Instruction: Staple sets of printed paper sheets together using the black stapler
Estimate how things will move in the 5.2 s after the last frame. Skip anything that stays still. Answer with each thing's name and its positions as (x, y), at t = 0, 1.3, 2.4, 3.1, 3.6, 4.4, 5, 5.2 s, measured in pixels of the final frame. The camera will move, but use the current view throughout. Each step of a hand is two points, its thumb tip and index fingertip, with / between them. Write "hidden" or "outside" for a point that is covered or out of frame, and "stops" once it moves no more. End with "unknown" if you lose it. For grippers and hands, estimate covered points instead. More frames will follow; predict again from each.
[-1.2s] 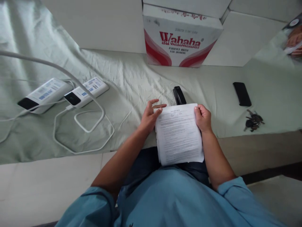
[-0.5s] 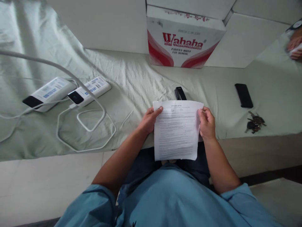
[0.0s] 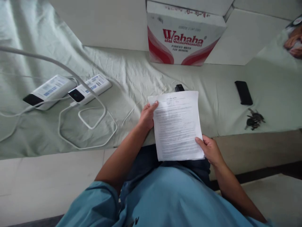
stack of printed paper sheets: (178, 126) (181, 140) (188, 138) (191, 128) (191, 127) (186, 124) (182, 119) (184, 116)
left hand: (159, 101)/(159, 104) (167, 107)/(171, 107) (170, 109)/(171, 110) (170, 102)/(179, 96) (173, 107)/(186, 101) (171, 103)/(172, 108) (161, 96)/(163, 97) (158, 94)/(162, 94)
right hand: (196, 138)/(193, 139) (200, 152)/(197, 155) (199, 107)/(200, 112) (200, 100)/(199, 104) (200, 100)/(200, 104) (201, 103)/(200, 106) (202, 104)/(200, 103) (206, 102)/(204, 101)

